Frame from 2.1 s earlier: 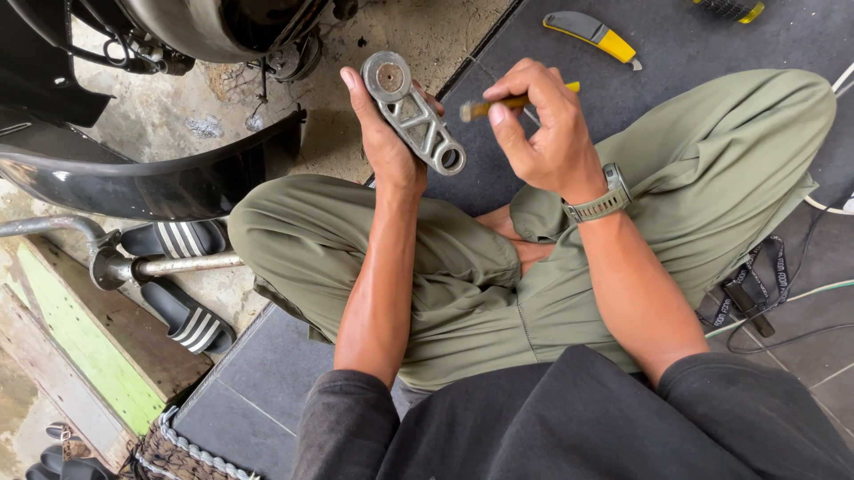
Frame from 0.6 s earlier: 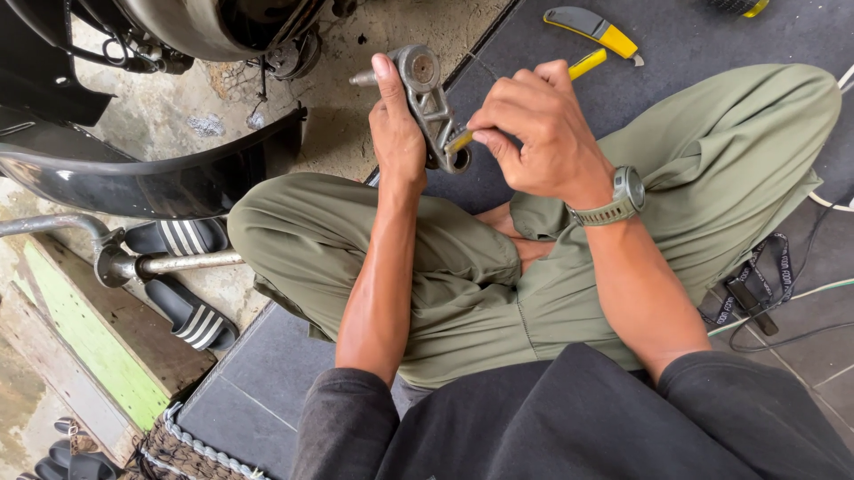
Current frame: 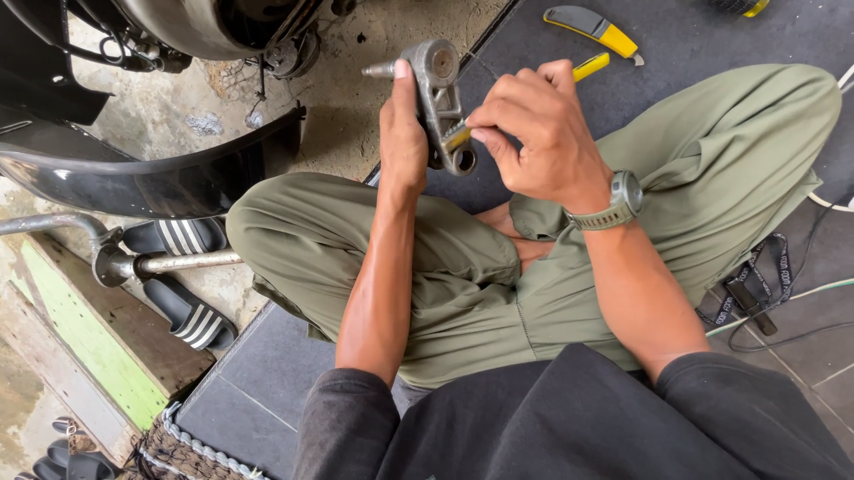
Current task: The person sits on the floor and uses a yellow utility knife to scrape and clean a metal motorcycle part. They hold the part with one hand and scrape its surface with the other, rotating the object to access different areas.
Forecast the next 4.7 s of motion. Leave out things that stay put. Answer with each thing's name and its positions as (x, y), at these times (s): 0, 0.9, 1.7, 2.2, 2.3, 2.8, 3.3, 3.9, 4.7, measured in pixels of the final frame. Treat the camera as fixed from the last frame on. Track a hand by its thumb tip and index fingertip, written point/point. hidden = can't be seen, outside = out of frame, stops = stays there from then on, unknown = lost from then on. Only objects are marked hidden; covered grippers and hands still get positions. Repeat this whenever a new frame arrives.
gray metal motorcycle suspension link with axle: (439, 104) (443, 89) (418, 80) (403, 77) (402, 74) (394, 75) (369, 72) (374, 71) (385, 67)
small yellow-handled brush: (526, 101) (533, 93) (504, 132) (493, 138) (487, 134) (487, 132) (494, 128) (481, 134) (476, 129)
left hand: (402, 67)/(429, 115) (417, 68)/(438, 103) (392, 64)/(374, 90) (372, 64)/(358, 97) (373, 63)/(370, 85) (362, 52)/(386, 110) (329, 51)/(372, 99) (336, 56)/(373, 87) (357, 71)/(347, 85)
right hand: (472, 120)/(474, 128) (503, 100)/(501, 97) (475, 123)/(488, 130) (467, 129)/(479, 137) (462, 123)/(476, 134) (458, 122)/(472, 140) (472, 120)/(481, 130) (454, 125)/(468, 136) (448, 122)/(465, 132)

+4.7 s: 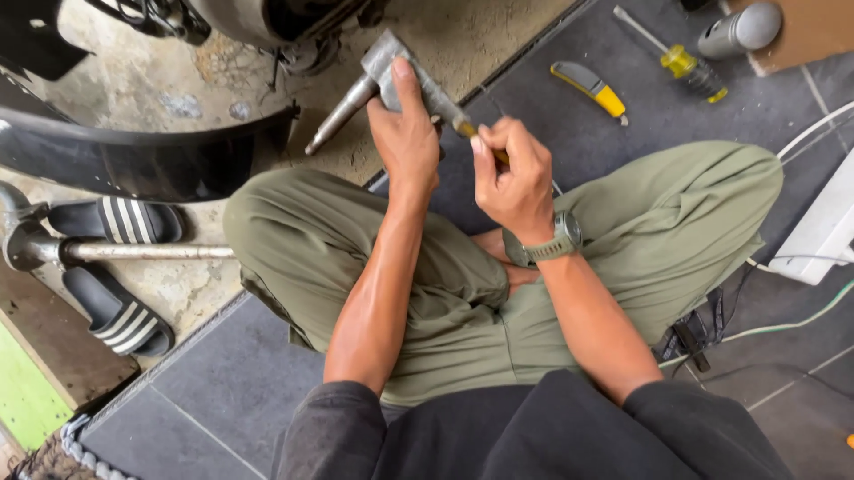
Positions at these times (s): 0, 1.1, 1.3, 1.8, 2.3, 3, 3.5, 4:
small yellow-handled brush: (502, 156) (499, 157) (498, 153) (497, 153) (495, 154) (514, 151) (522, 155) (509, 154)
left hand: (403, 81)/(369, 93) (388, 77)/(354, 86) (393, 79)/(359, 90) (395, 76)/(380, 90) (404, 76)/(404, 100) (377, 65)/(394, 90) (374, 69)/(398, 91) (375, 63)/(418, 113)
right hand: (477, 144)/(489, 157) (477, 146)/(488, 155) (474, 138)/(486, 151) (472, 140)/(485, 155) (470, 139)/(484, 154) (494, 138)/(505, 151) (502, 141)/(510, 151) (485, 143)/(493, 151)

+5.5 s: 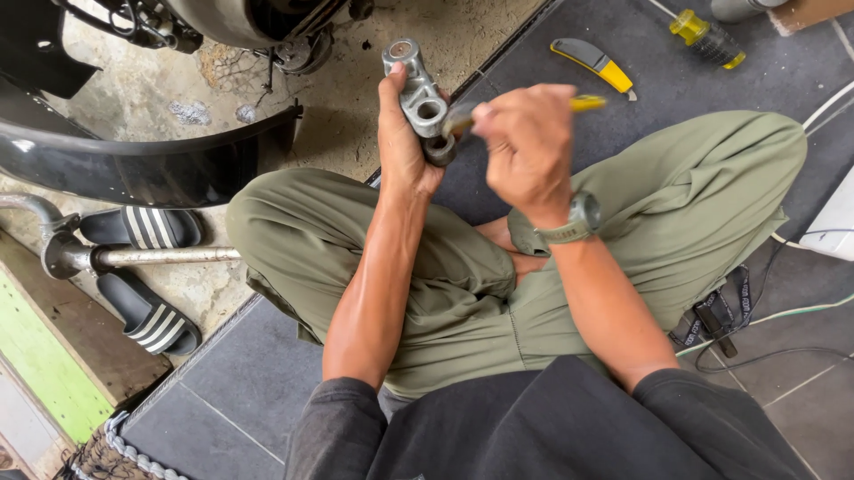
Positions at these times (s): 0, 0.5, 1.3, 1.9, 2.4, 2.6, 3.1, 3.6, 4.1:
small yellow-handled brush: (520, 113) (500, 129) (508, 110) (527, 97) (489, 123) (500, 115) (493, 121) (526, 100) (487, 127)
left hand: (397, 66)/(425, 87) (395, 63)/(418, 82) (385, 71)/(419, 84) (392, 77)/(421, 90) (394, 73)/(422, 88) (382, 71)/(405, 90) (399, 67)/(416, 90) (393, 77)/(430, 93) (400, 70)/(418, 97)
right hand: (486, 115)/(478, 130) (464, 128)/(457, 150) (485, 110)/(479, 139) (495, 85)/(496, 111) (468, 122)/(463, 143) (485, 118)/(471, 142) (473, 114)/(466, 138) (496, 89)/(501, 109) (453, 134)/(466, 144)

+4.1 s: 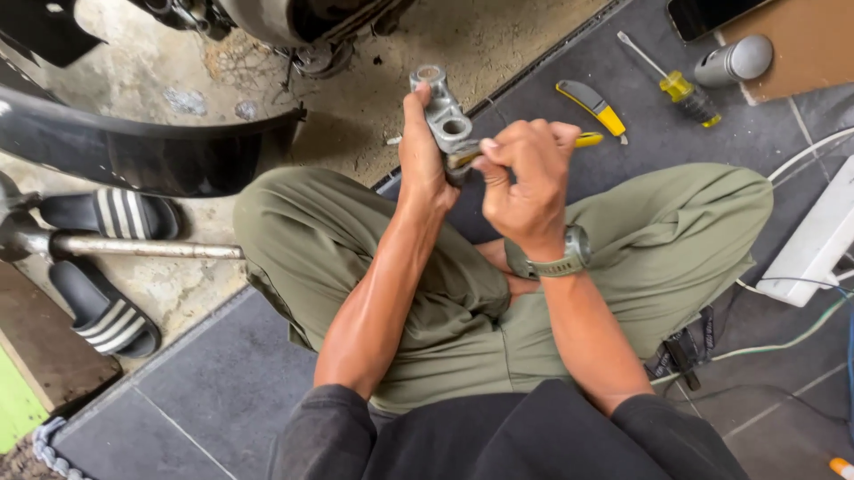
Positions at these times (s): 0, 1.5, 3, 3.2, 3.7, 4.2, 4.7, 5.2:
gray metal motorcycle suspension link with axle: (443, 109) (492, 141) (493, 134) (494, 135) (492, 128) stops
small yellow-handled brush: (526, 148) (602, 126) (602, 126) (602, 126) (602, 126) (602, 126) (602, 126) hidden
yellow utility knife: (594, 107) (594, 107) (591, 59) (689, 49) (614, 143) (597, 148) (596, 151) (599, 155)
left hand: (425, 88)/(439, 115) (471, 101)/(495, 147) (529, 138)/(507, 100) (527, 136)/(509, 96) (532, 129)/(508, 87) stops
right hand: (482, 152)/(491, 163) (491, 129)/(495, 89) (591, 86)/(601, 86) (660, 80)/(640, 60) (560, 132)/(576, 106) (547, 134)/(564, 102) (541, 133)/(549, 103) (543, 131)/(550, 104)

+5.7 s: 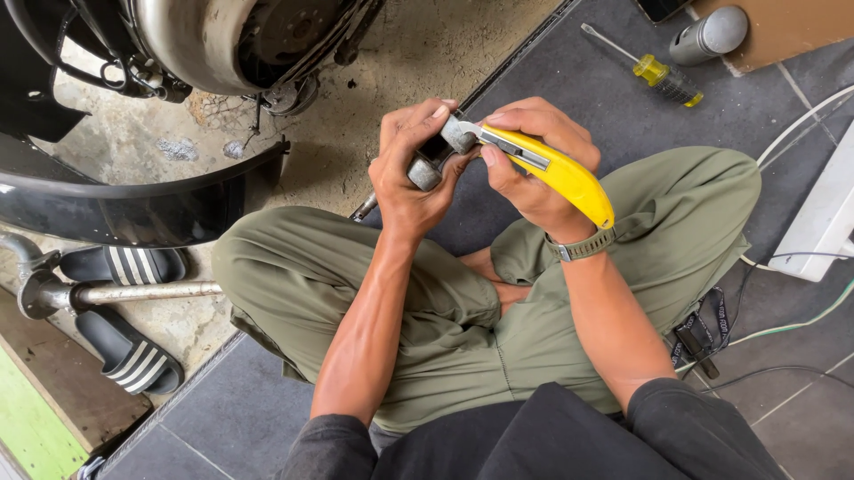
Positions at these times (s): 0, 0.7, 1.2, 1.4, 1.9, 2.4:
right hand: (482, 143)/(494, 115) (492, 146)/(492, 119) stops

